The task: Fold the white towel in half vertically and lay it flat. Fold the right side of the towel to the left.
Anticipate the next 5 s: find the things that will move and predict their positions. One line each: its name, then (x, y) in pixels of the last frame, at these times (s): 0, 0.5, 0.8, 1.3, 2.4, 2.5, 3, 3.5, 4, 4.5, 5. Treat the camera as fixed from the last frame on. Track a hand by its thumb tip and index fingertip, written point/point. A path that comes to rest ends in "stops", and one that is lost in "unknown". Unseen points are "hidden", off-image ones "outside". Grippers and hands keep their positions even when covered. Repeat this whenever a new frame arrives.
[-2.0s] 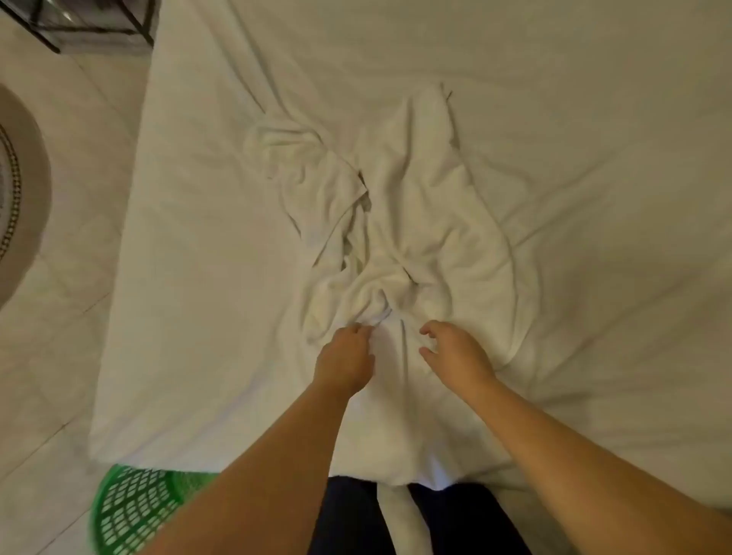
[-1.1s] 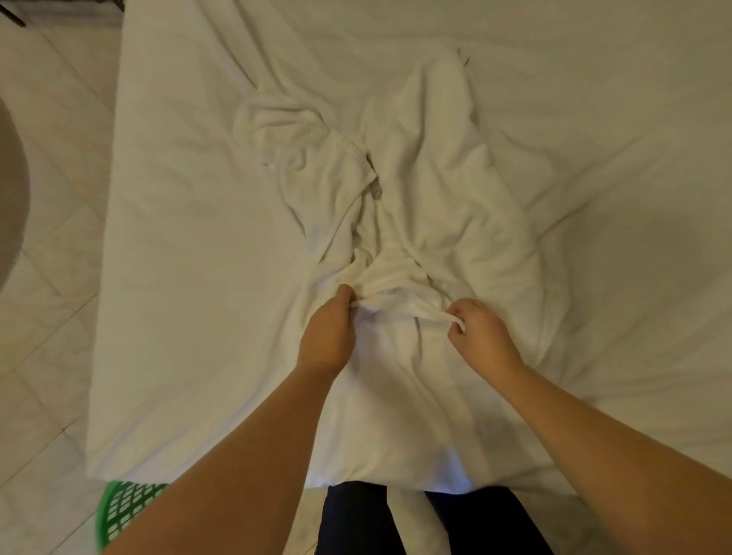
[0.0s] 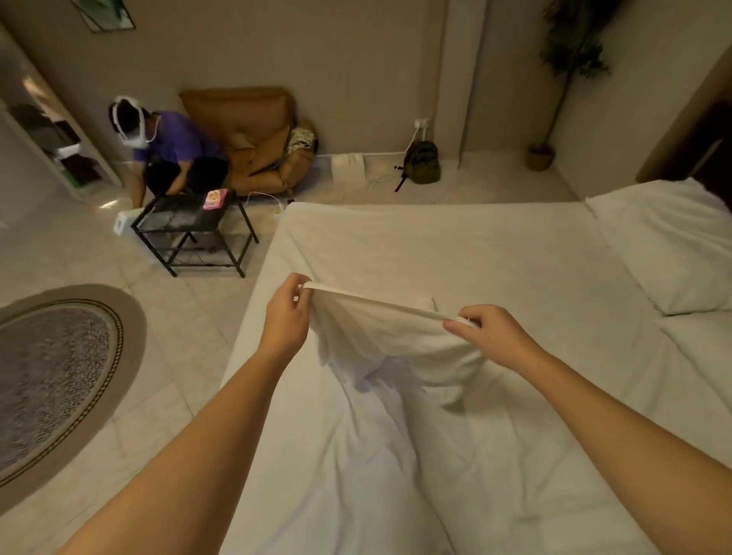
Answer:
white towel: (395, 338) (387, 370) (387, 380) (380, 231) (384, 356) (384, 368) (381, 381) (375, 367) (375, 367) (375, 367) (437, 392)
left hand: (309, 284)/(315, 290) (299, 350)/(282, 365) (282, 345)/(282, 357) (238, 132)/(245, 134) (292, 425)/(286, 434) (297, 447)/(292, 456) (290, 485)/(297, 484) (313, 457)/(315, 447) (390, 395)/(389, 384) (469, 342)/(466, 331) (489, 316)/(503, 308)
right hand: (447, 323)/(479, 333) (462, 353)/(489, 363) (469, 360)/(496, 366) (489, 128)/(487, 138) (472, 417)/(469, 412) (469, 443)/(467, 437) (465, 483)/(467, 478) (455, 463)/(454, 448) (494, 432)/(496, 425) (520, 401)/(522, 396) (508, 388)/(509, 383)

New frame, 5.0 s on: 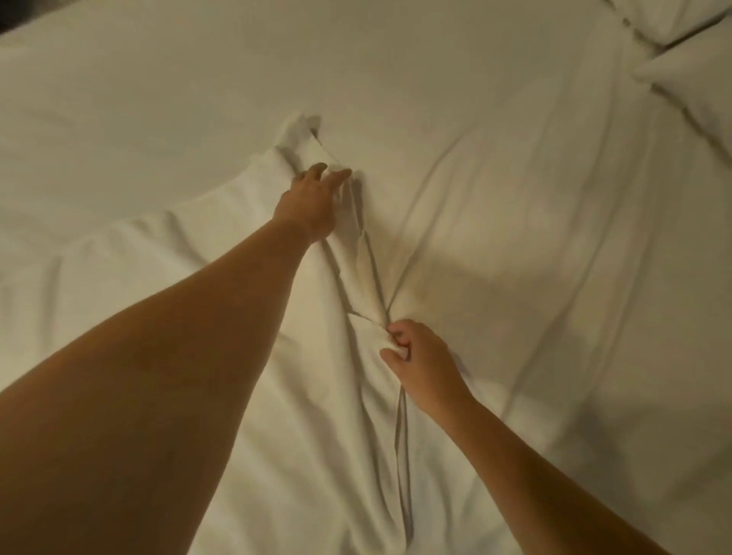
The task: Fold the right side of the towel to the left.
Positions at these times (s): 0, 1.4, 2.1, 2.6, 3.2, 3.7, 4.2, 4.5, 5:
white towel: (292, 366) (262, 376) (247, 392) (164, 433) (115, 431) (44, 467) (25, 475) (22, 478) (32, 476)
left hand: (322, 202)/(347, 170) (288, 205)/(267, 195) (245, 217)/(237, 205) (96, 186)/(99, 147) outside outside outside outside outside
right hand: (386, 351)/(388, 336) (451, 420)/(465, 432) (434, 443)/(447, 459) (359, 538)/(343, 523) outside outside outside outside outside

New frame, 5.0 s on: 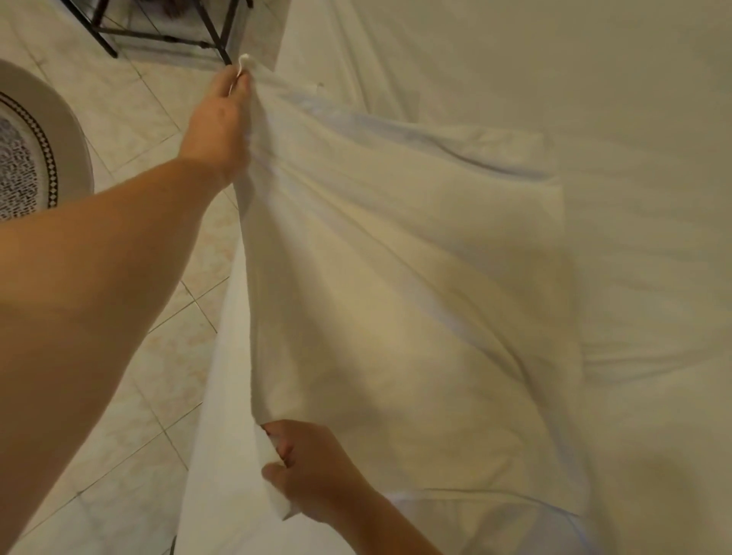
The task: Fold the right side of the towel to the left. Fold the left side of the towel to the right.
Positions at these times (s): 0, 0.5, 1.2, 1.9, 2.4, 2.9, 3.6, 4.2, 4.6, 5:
white towel: (406, 303) (403, 308) (410, 313) (410, 313) (433, 319) (440, 327) (490, 325) (611, 347) (646, 350) (647, 344)
left hand: (244, 110)/(248, 75) (229, 164)/(225, 97) (252, 169)/(243, 121) (476, 168)/(466, 134) (578, 185)/(564, 172) (550, 184)/(541, 175) (632, 153)/(627, 129) outside outside outside
right hand: (274, 466)/(264, 447) (253, 468)/(232, 436) (292, 467)/(279, 424) (534, 437)/(533, 401) (593, 439)/(595, 410) (578, 433)/(597, 443) (659, 452)/(686, 471) outside outside outside

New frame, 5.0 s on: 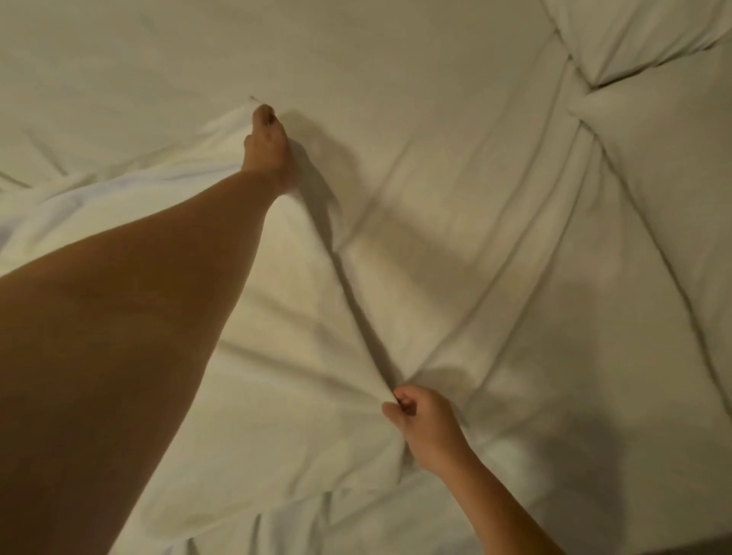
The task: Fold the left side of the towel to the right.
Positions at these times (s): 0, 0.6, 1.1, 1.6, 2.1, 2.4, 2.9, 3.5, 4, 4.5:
white towel: (240, 338) (240, 332) (204, 336) (204, 336) (204, 336) (208, 331) (205, 324) (178, 333) (169, 339) (79, 354)
left hand: (275, 149)/(274, 117) (292, 182)/(279, 138) (186, 214)/(167, 172) outside outside outside outside outside outside outside
right hand: (384, 406)/(396, 414) (394, 409)/(389, 396) (358, 421)/(360, 393) (221, 479)/(227, 443) (78, 503)/(80, 473) (21, 511)/(37, 482) (14, 520)/(54, 477) (18, 517)/(31, 497) (25, 540)/(37, 514) outside

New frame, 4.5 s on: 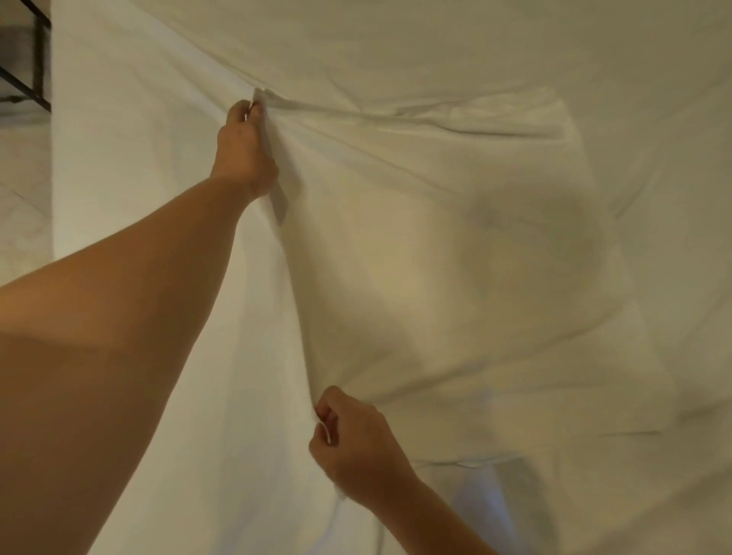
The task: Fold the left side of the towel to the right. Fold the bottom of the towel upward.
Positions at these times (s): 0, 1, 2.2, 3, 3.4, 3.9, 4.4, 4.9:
white towel: (457, 275) (447, 288) (507, 309) (473, 288) (484, 292) (479, 289) (496, 321) (525, 392)
left hand: (265, 159)/(254, 106) (260, 262)/(234, 230) (383, 445)/(362, 459) (418, 411)/(407, 407) (430, 420)/(428, 406) (423, 411)/(420, 394) (402, 474)/(366, 475) outside
right hand: (323, 432)/(329, 425) (343, 460)/(328, 429) (639, 410)/(640, 377) (643, 402)/(653, 396) (659, 411)/(656, 416) (660, 411)/(652, 405) (709, 438)/(711, 440) outside

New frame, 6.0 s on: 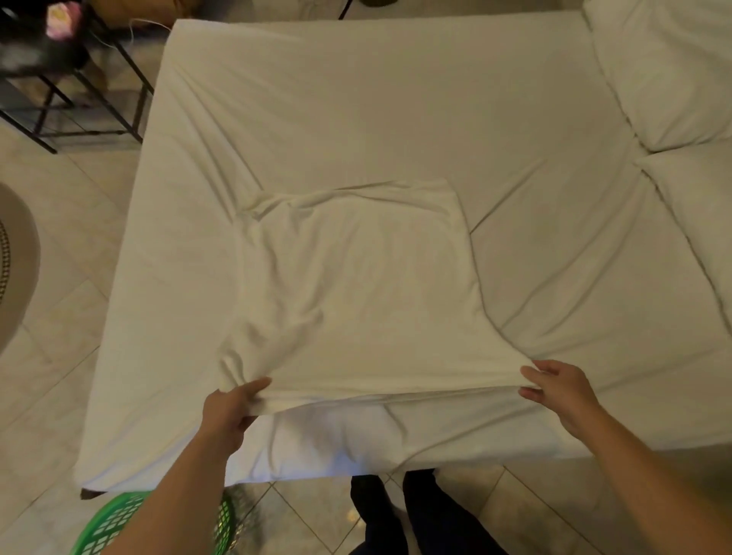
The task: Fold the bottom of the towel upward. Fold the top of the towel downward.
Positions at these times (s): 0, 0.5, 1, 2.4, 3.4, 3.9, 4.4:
white towel: (366, 292) (359, 252) (359, 236) (360, 232) (401, 246) (398, 241) (387, 235)
left hand: (269, 388)/(259, 388) (257, 263)/(249, 268) (264, 206)/(260, 209) (310, 195)/(303, 186) (442, 202)/(466, 184) (446, 197)/(451, 195) (430, 177)/(438, 176)
right hand: (521, 370)/(525, 367) (499, 261)/(500, 259) (464, 194)/(467, 197) (441, 216)/(442, 204) (467, 262)/(477, 258) (467, 264)/(475, 268) (465, 253)/(470, 252)

